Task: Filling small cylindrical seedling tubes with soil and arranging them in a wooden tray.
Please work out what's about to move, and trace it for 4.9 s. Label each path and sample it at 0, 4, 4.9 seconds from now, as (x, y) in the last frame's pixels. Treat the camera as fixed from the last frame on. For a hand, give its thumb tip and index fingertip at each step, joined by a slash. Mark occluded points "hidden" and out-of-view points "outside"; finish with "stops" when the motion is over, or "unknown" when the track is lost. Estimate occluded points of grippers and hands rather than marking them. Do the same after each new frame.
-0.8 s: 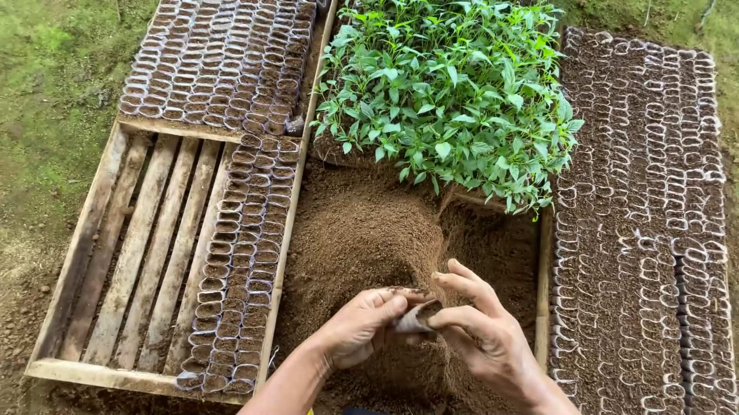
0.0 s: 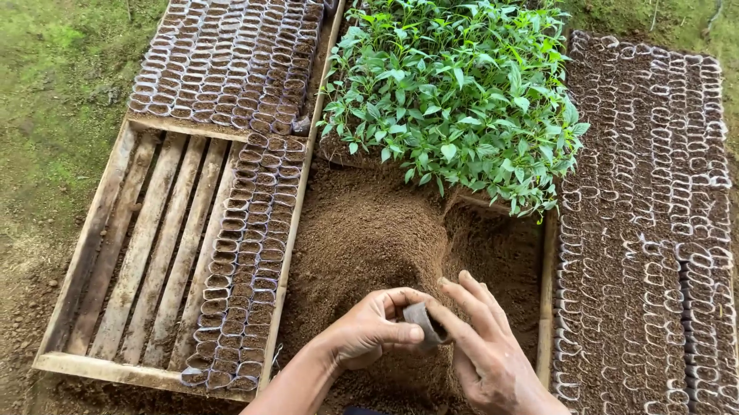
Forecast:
small plastic seedling tube: (425, 324) (241, 146) hidden
left hand: (420, 337)/(431, 305) (239, 148)/(224, 132) (283, 234)/(310, 197)
right hand: (465, 341)/(434, 305) (505, 285)/(491, 276) outside

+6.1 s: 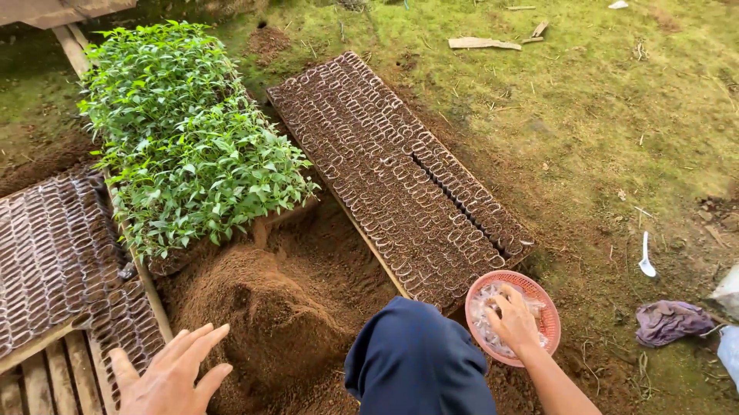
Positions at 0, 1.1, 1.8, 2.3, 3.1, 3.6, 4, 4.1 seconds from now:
small plastic seedling tube: hidden (486, 247) (221, 295) (221, 290) (220, 297) (219, 284) (219, 276) (221, 277)
left hand: (230, 363)/(226, 322) (227, 344)/(229, 307) (222, 302)/(222, 303) (213, 300)/(218, 304) (222, 307)/(213, 293) (219, 296)/(218, 296) (222, 298)/(204, 281) (226, 297)/(207, 283)
right hand: (486, 308)/(489, 303) (493, 244)/(492, 239) (223, 292)/(224, 285) (229, 279)/(215, 267) (221, 289)/(230, 297) (222, 282)/(206, 286) (225, 281)/(220, 283) (224, 281)/(221, 284)

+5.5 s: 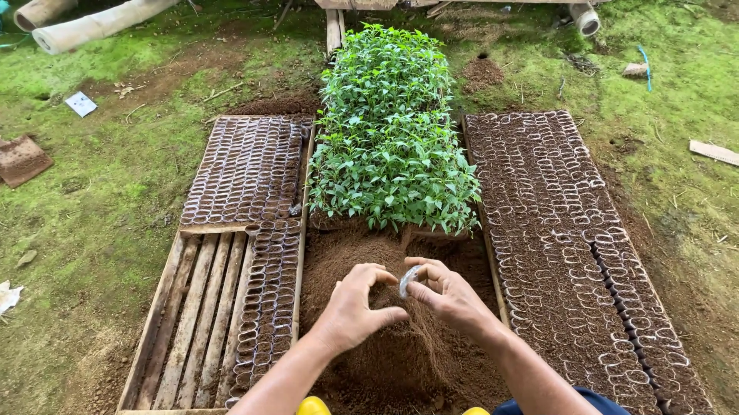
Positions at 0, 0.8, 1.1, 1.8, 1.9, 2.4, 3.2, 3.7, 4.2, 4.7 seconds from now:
small plastic seedling tube: (408, 280) (401, 283) (400, 289) (399, 324) (402, 324) (398, 308) (376, 273) (349, 284) (372, 287) (384, 286)
left hand: (405, 310)/(393, 281) (393, 300)/(387, 298) (385, 303)/(383, 287) (399, 326)/(402, 309) (402, 323)/(402, 308) (393, 311)/(386, 314) (363, 277)/(370, 277) (344, 290)/(347, 288) (362, 291)/(370, 289) (376, 292)/(379, 293)
right hand: (406, 287)/(404, 291) (413, 296)/(397, 284) (415, 302)/(403, 292) (407, 323)/(407, 314) (408, 323)/(405, 311) (408, 309)/(406, 308) (454, 282)/(448, 280) (364, 293)/(353, 276) (388, 284)/(386, 269) (413, 276)/(406, 277)

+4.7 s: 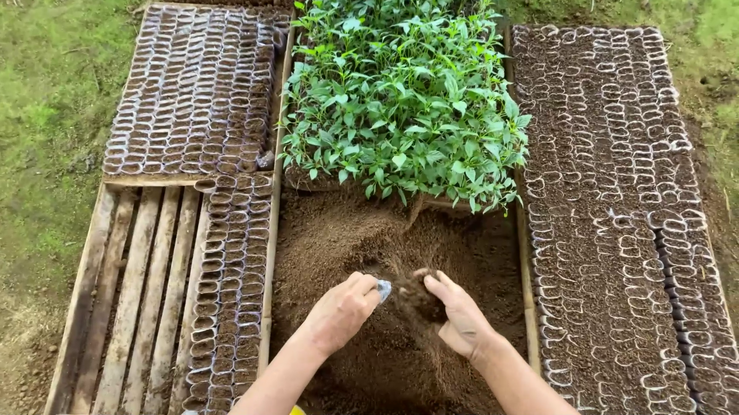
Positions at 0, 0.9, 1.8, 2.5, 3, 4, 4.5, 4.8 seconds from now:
small plastic seedling tube: (382, 289) (378, 300) (378, 296) (382, 305) (385, 312) (386, 304) stops
left hand: (371, 297)/(376, 297) (368, 304)/(374, 303) (368, 305)/(374, 307) (381, 310)/(390, 299) (366, 312)/(378, 311) stops
right hand: (424, 283)/(413, 280) (458, 254)/(449, 245) (449, 303)/(437, 300) (368, 304)/(369, 258) (390, 290)/(377, 260) (404, 294)/(394, 284) (447, 268)/(446, 267) (441, 277)/(425, 276)

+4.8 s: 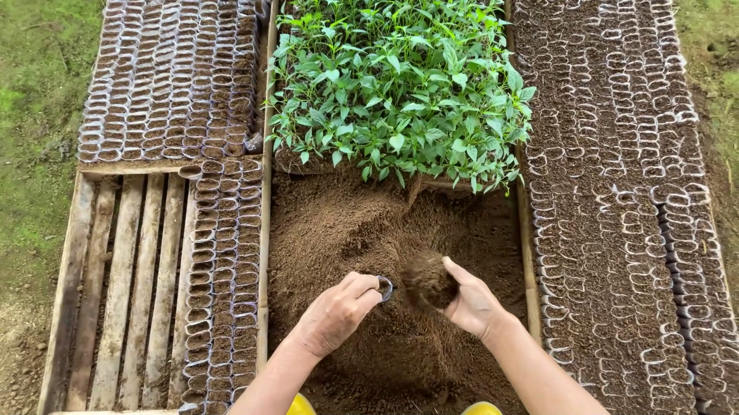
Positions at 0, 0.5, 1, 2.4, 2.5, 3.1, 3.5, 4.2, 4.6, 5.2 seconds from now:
small plastic seedling tube: (382, 288) (376, 287) (378, 290) (374, 300) (376, 301) (371, 302) (370, 302) (381, 307) (380, 311) (369, 312)
left hand: (369, 296)/(378, 297) (364, 297)/(369, 298) (374, 296)/(370, 288) (386, 312)/(390, 279) (388, 314)/(392, 280) (382, 314)/(386, 283) (381, 316)/(385, 283) (393, 321)/(397, 288) (401, 325)/(398, 315) (391, 336)/(400, 310)
right hand: (443, 262)/(426, 260) (391, 288)/(373, 276) (385, 297)/(382, 285) (428, 292)/(429, 277) (423, 299)/(425, 282) (440, 284)/(440, 290) (473, 265)/(465, 248) (453, 259)/(447, 268) (414, 256)/(404, 275) (405, 340)/(376, 321)

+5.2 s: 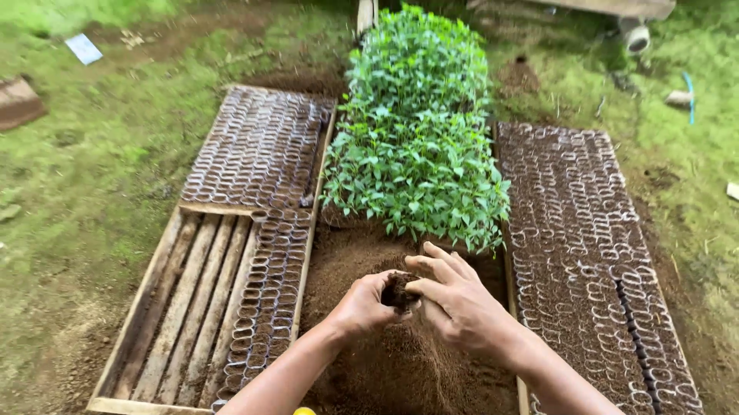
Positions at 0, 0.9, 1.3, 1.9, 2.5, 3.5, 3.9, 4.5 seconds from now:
small plastic seedling tube: (398, 295) (427, 300) (425, 300) (419, 312) (419, 308) (424, 300) (418, 306) (397, 288)
left hand: (411, 313)/(419, 294) (420, 286)/(430, 286) (425, 301)/(431, 278) (417, 319)/(431, 292) (435, 338)/(440, 299) (440, 328)/(442, 293) (441, 328)/(443, 298) (414, 307)/(412, 284)
right hand: (422, 305)/(405, 295) (443, 309)/(434, 297) (442, 322)/(432, 307) (453, 308)/(431, 291) (460, 323)/(424, 311) (477, 322)/(418, 300) (474, 319)/(422, 286) (479, 359)/(480, 360)

